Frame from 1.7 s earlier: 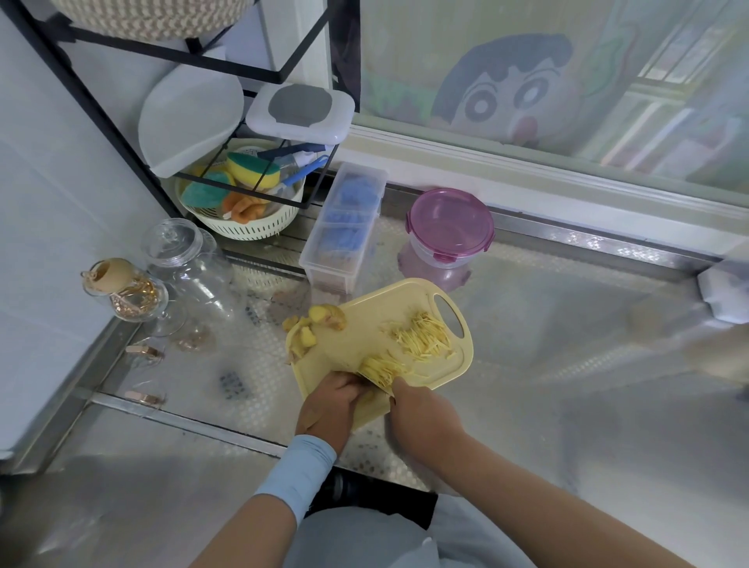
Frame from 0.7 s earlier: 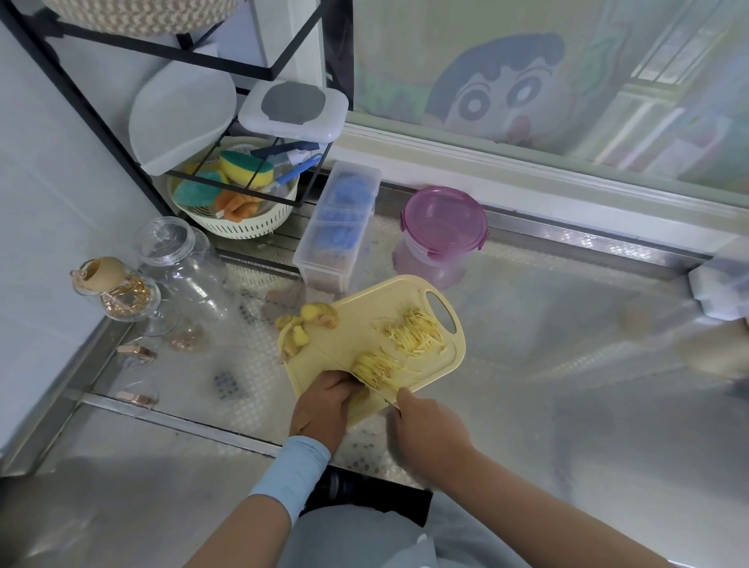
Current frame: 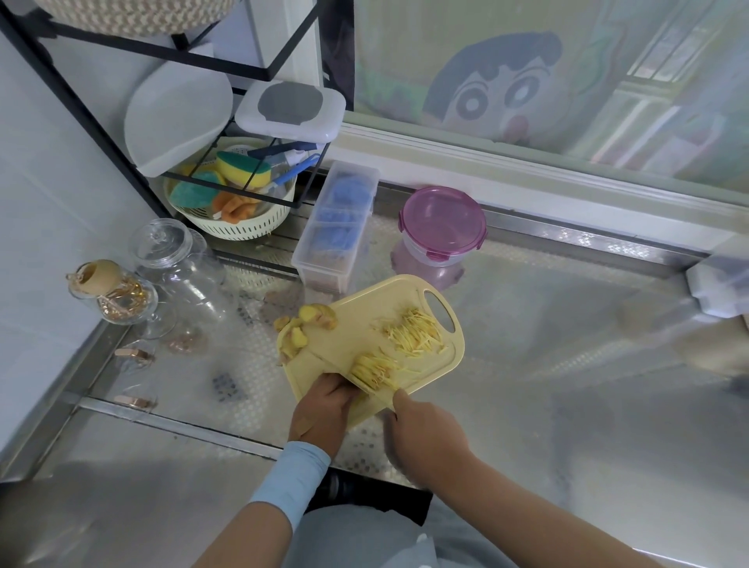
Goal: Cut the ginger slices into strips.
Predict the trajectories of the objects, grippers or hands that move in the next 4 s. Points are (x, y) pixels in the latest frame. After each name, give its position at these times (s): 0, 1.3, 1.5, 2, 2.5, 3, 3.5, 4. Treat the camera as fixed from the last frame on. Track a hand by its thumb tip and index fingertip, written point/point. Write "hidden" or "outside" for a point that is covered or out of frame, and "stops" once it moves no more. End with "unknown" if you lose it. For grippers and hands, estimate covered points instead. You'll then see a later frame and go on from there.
cleaver with black handle: (358, 385) (347, 375) (356, 384) (353, 380) (356, 383) (353, 383) (347, 372) (349, 380)
left hand: (352, 391)/(361, 387) (340, 404)/(353, 392) (350, 392)/(354, 390) stops
right hand: (399, 415)/(398, 410) (386, 405)/(384, 400) (392, 413)/(395, 406) (392, 414)/(392, 410) (395, 413)/(396, 406) (392, 412)/(393, 407) (385, 405)/(384, 399) (391, 410)/(388, 403)

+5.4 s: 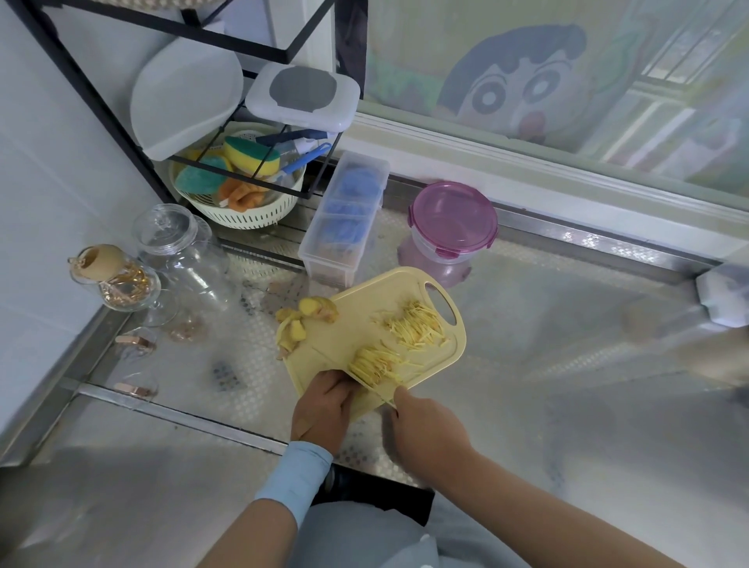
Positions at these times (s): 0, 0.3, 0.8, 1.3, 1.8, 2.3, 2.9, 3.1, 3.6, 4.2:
cleaver with black handle: (362, 382) (353, 374) (357, 380) (353, 374) (352, 381) (348, 378) (349, 378) (344, 373) (350, 385) (349, 386)
right hand: (397, 407)/(398, 403) (390, 407)/(388, 399) (395, 408)/(396, 405) (390, 406)/(387, 401) (393, 415)/(393, 408) (390, 420)/(383, 399) (389, 404)/(384, 399) (384, 402)/(378, 400) (392, 409)/(389, 409) (389, 419)/(391, 413)

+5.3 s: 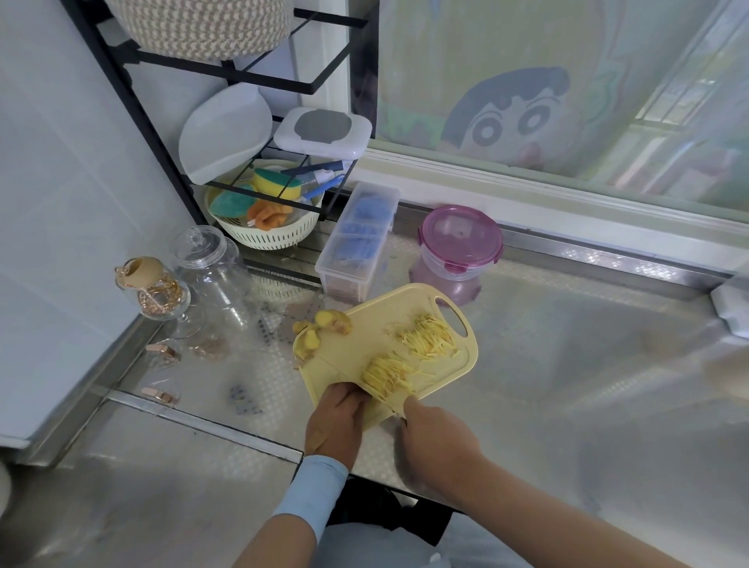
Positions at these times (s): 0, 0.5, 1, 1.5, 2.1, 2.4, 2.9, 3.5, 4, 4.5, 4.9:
cleaver with black handle: (369, 394) (356, 380) (360, 383) (360, 383) (357, 381) (360, 389) (356, 382) (359, 392) (357, 383) (363, 393) (362, 392)
left hand: (364, 402)/(365, 398) (362, 400)/(368, 397) (363, 399)/(369, 396) (352, 430)/(368, 406) (361, 408)/(367, 405) stops
right hand: (408, 425)/(406, 412) (395, 407)/(393, 409) (397, 407)/(395, 407) (399, 404)/(395, 402) (397, 406)/(392, 408) (399, 410)/(395, 404) (392, 408)/(390, 405) (397, 415)/(396, 406) (393, 411)/(390, 407) (403, 425)/(401, 409) (402, 418)/(401, 408)

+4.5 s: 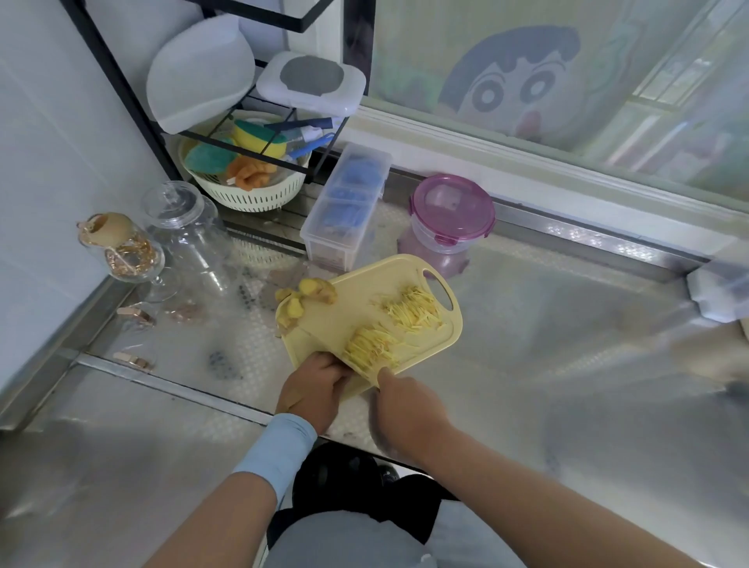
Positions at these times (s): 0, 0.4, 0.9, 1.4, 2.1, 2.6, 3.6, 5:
right hand: (386, 395)/(384, 380) (385, 389)/(384, 379) (377, 386)/(375, 378) (386, 396)/(387, 380) (385, 391)/(386, 389) (381, 390)/(384, 382) (374, 384)/(373, 376) (375, 387)/(378, 387)

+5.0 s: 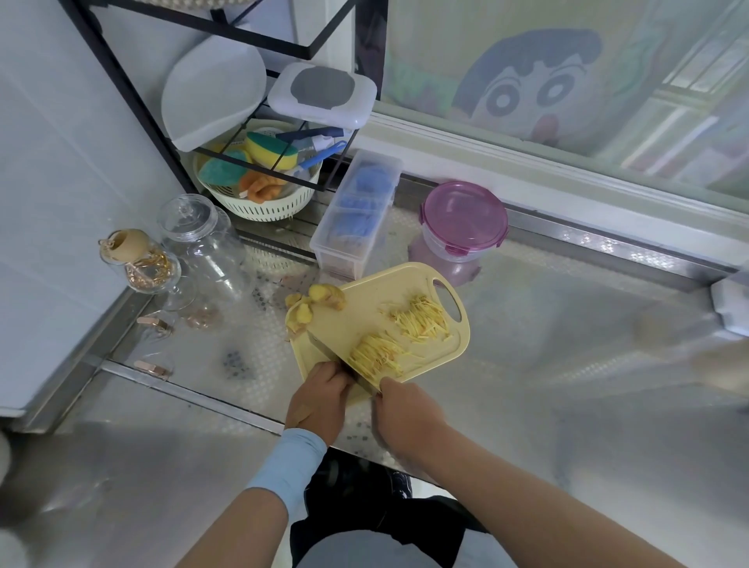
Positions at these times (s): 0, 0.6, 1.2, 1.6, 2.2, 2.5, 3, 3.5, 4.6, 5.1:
cleaver with black handle: (346, 367) (355, 377) (344, 368) (341, 366) (339, 367) (336, 366) (338, 369) (331, 359) (342, 369) (339, 360)
right hand: (383, 399)/(386, 399) (391, 406)/(392, 403) (379, 398)/(380, 392) (375, 397)/(375, 392) (377, 395)/(374, 390) (373, 394)/(370, 387) (376, 397)/(376, 395) (367, 390)/(365, 388) (378, 403)/(378, 403) (369, 390)/(371, 395)

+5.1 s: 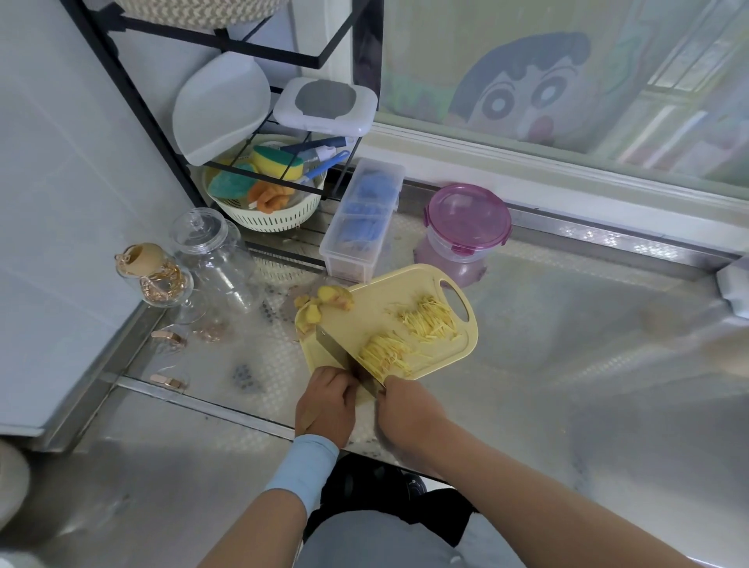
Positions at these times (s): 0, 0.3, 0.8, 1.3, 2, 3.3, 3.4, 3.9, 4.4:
cleaver with black handle: (353, 364) (371, 347) (360, 358) (394, 308) (465, 254) (495, 288) (488, 292) (498, 283) (498, 283)
yellow cutting board: (387, 330) (387, 330) (387, 330) (384, 334) (385, 335) (393, 363) (394, 361) (400, 357) (442, 358)
bunch of sliced ginger: (383, 354) (390, 344) (376, 346) (411, 295) (434, 292) (480, 306) stops
left hand: (350, 388)/(354, 391) (361, 361)/(367, 364) (339, 381)/(337, 375) (350, 391)/(350, 367) (406, 342)/(390, 297) (402, 326)/(409, 299) (395, 326)/(401, 301) (331, 362)/(334, 336) (361, 338)/(371, 328)
right hand: (386, 393)/(388, 397) (399, 377)/(409, 390) (397, 376)/(414, 394) (428, 337)/(443, 345) (478, 303)/(488, 308) (478, 337)/(478, 328) (481, 339)/(477, 328) (376, 359)/(363, 342) (418, 346)/(402, 335)

